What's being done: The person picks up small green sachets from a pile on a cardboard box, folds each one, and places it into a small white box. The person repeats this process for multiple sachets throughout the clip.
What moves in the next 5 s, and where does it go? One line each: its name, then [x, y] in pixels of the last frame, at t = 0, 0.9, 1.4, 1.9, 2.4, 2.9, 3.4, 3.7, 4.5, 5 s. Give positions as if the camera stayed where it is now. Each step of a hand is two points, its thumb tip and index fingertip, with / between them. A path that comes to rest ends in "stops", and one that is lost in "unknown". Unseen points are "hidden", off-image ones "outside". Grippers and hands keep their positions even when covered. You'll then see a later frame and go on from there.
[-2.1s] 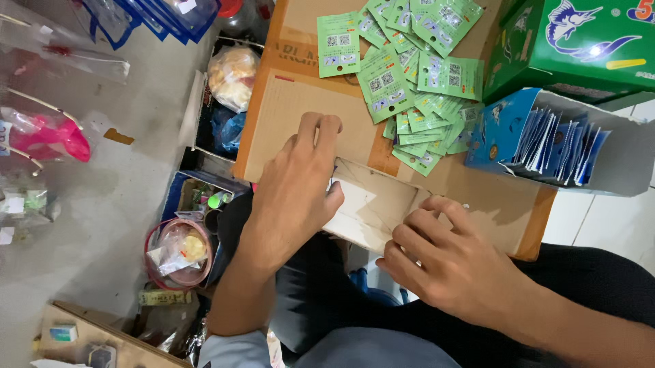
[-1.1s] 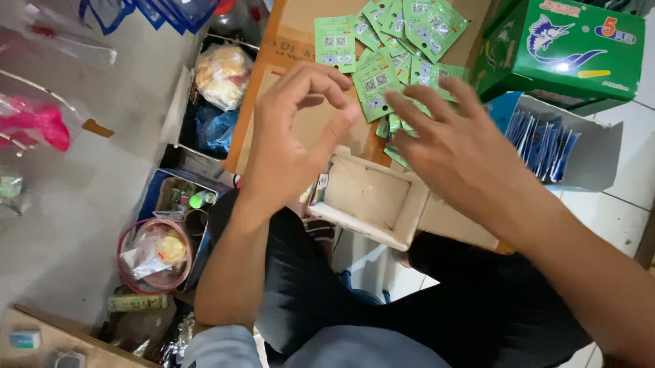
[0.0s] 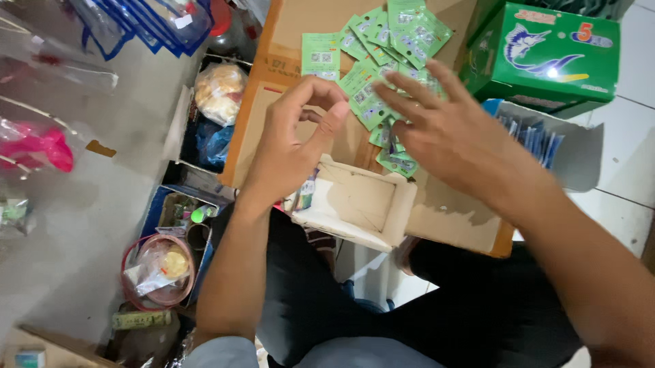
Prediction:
small white cardboard box: [352, 203] [352, 203] [352, 203] [352, 203] [351, 201] [348, 200] [357, 195] [363, 195] stops
green sachet with purple front: [366, 95] [422, 128] [403, 120] [394, 149] [322, 187] hidden hidden hidden [318, 174] [318, 174]
left hand: [345, 106]/[345, 111] [411, 152]/[426, 116] [380, 129]/[382, 119] [366, 134]/[335, 151] [321, 177]/[298, 195] [305, 171]/[306, 135] [316, 174]/[327, 150] [347, 175]/[331, 135] [284, 54]/[250, 65] [286, 53]/[250, 66]
right hand: [426, 151]/[399, 139] [443, 125]/[433, 129] [420, 147]/[437, 106] [426, 150]/[434, 121] [380, 242]/[375, 216] [379, 243]/[394, 231] [387, 253]/[395, 225] [433, 114]/[424, 114] [427, 121]/[430, 125] [430, 126]/[427, 126]

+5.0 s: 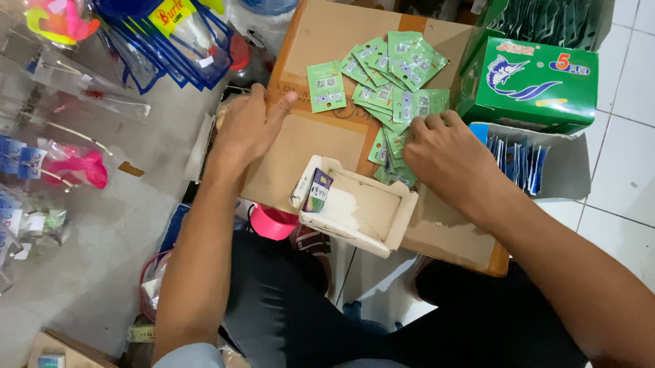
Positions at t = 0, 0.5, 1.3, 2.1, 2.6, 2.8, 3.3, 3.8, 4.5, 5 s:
green sachet with purple front: [421, 104] [418, 115] [387, 115] [360, 159] [338, 182] [337, 185] hidden hidden hidden [314, 198]
left hand: [292, 86]/[263, 97] [299, 96]/[264, 97] [369, 126]/[382, 121] [350, 144]/[321, 164] [330, 192]/[305, 199] [328, 190]/[308, 197] [349, 200]/[319, 182] [306, 185]/[326, 141] [378, 163]/[353, 135] [359, 120]/[339, 123]
right hand: [425, 148]/[423, 147] [426, 150]/[416, 148] [403, 114]/[420, 86] [378, 177]/[378, 135] [427, 153]/[403, 141] [423, 163]/[409, 165] [421, 163]/[414, 165] [431, 161]/[426, 164] [422, 160]/[414, 149] [421, 158]/[422, 164]

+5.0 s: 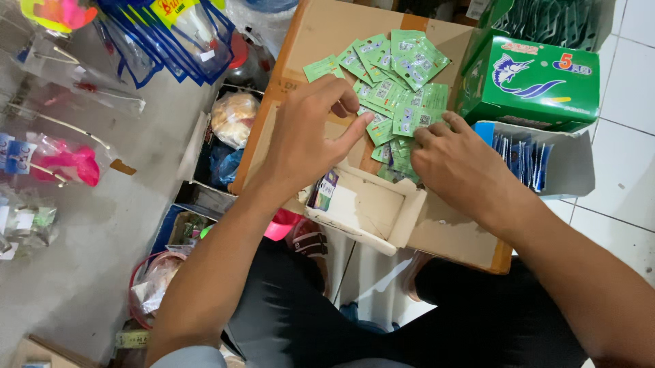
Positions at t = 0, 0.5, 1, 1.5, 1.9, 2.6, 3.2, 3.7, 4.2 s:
green sachet with purple front: [418, 119] [407, 114] [396, 130] [394, 157] [396, 155] [377, 152] [379, 161] [356, 178] [334, 185]
left hand: [369, 115]/[350, 118] [371, 107]/[372, 89] [368, 121]/[360, 125] [366, 136]/[350, 156] [367, 137]/[354, 156] [347, 123]/[335, 147] [343, 132]/[335, 152] [337, 156]/[306, 165] [335, 177]/[315, 190]
right hand: [425, 156]/[426, 162] [439, 118]/[427, 122] [407, 149]/[404, 117] [408, 165]/[390, 147] [408, 163]/[387, 145] [404, 160]/[383, 143] [425, 129]/[415, 144] [391, 160]/[394, 157] [441, 166]/[424, 167]

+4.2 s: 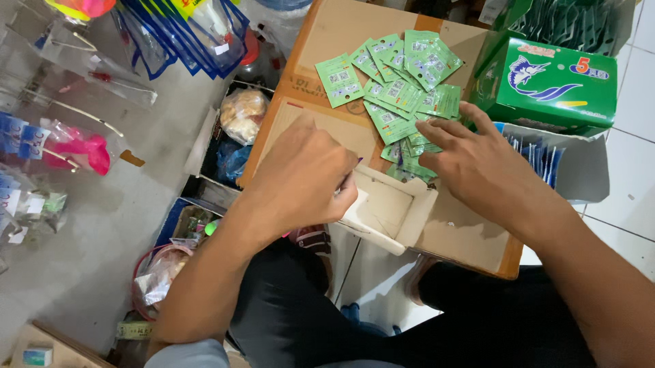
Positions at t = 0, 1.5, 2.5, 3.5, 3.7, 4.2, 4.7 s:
green sachet with purple front: [348, 179] hidden [343, 196] [343, 196] [343, 196] [343, 196] hidden
green sachet with purple front: [392, 121] [395, 126] [394, 130] [404, 155] [402, 153] [385, 156] [360, 190]
left hand: [345, 174]/[325, 186] [339, 190]/[355, 142] [389, 135]/[391, 116] [390, 117]/[395, 112] [394, 119]/[396, 117] [384, 123]/[384, 123] [373, 173]/[364, 170]
right hand: [452, 167]/[434, 168] [426, 164]/[413, 150] [423, 140]/[421, 136] [441, 144]/[429, 159] [439, 142]/[430, 154] [439, 129]/[436, 132] [444, 161]/[443, 165]

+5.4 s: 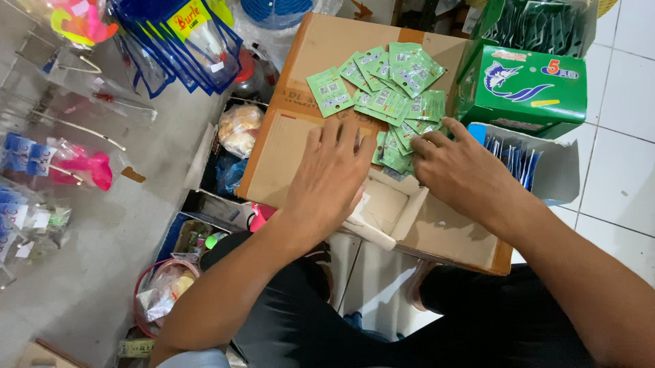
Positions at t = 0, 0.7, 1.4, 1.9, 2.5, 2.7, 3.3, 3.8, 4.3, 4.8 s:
green sachet with purple front: [349, 184] [350, 178] [349, 178] [335, 187] [335, 187] [335, 187] [335, 187] hidden hidden hidden
green sachet with purple front: [394, 151] [396, 150] [405, 144] [408, 122] [388, 141] [386, 136] [365, 147] hidden hidden hidden
left hand: [356, 185]/[362, 153] [342, 187]/[347, 152] [362, 189]/[349, 149] [380, 128]/[370, 93] [359, 121]/[350, 122] [355, 119]/[348, 125] [349, 133]/[345, 138] [350, 186]/[355, 172] [351, 186]/[355, 143] [363, 179]/[364, 127]
right hand: [429, 174]/[424, 166] [425, 153]/[420, 151] [441, 144]/[429, 144] [437, 123]/[440, 126] [425, 159]/[411, 155] [422, 143]/[413, 153] [429, 164]/[422, 162] [424, 177]/[399, 174] [428, 168]/[413, 169] [426, 136]/[418, 136]

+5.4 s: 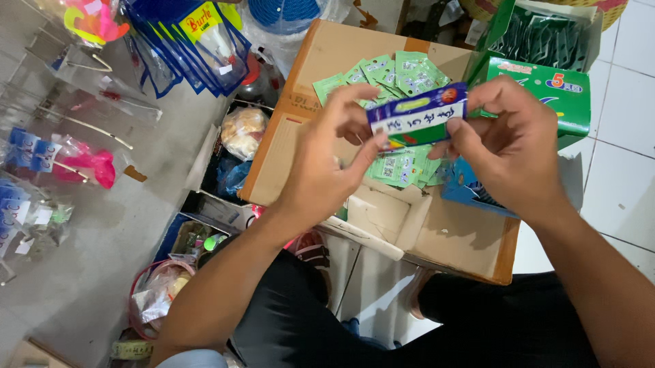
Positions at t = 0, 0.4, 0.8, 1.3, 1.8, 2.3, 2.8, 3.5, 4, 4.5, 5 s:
green sachet with purple front: [418, 118] [398, 143] [395, 139] [361, 190] [353, 195] [347, 198] [347, 197] [340, 199] stops
green sachet with purple front: [392, 168] [392, 168] [392, 168] [392, 168] [390, 168] [390, 169] [392, 163] [399, 150] [404, 130] [406, 165] [402, 167]
left hand: [387, 136]/[380, 96] [363, 120]/[340, 84] [363, 145]/[360, 100] [360, 191]/[364, 197] [369, 195]/[353, 191] [339, 184]/[352, 157] [366, 196]/[356, 157] [385, 159]/[391, 133] [391, 153]/[368, 136] [395, 162]/[389, 152] [380, 173]/[373, 178]
right hand: [450, 120]/[461, 118] [412, 185]/[441, 126] [441, 142]/[469, 98] [411, 148]/[404, 144] [432, 180]/[423, 188] [437, 190]/[434, 200] [428, 185]/[407, 183] [429, 142]/[420, 140] [420, 158]/[417, 142] [421, 153]/[420, 152] [419, 164]/[422, 154]

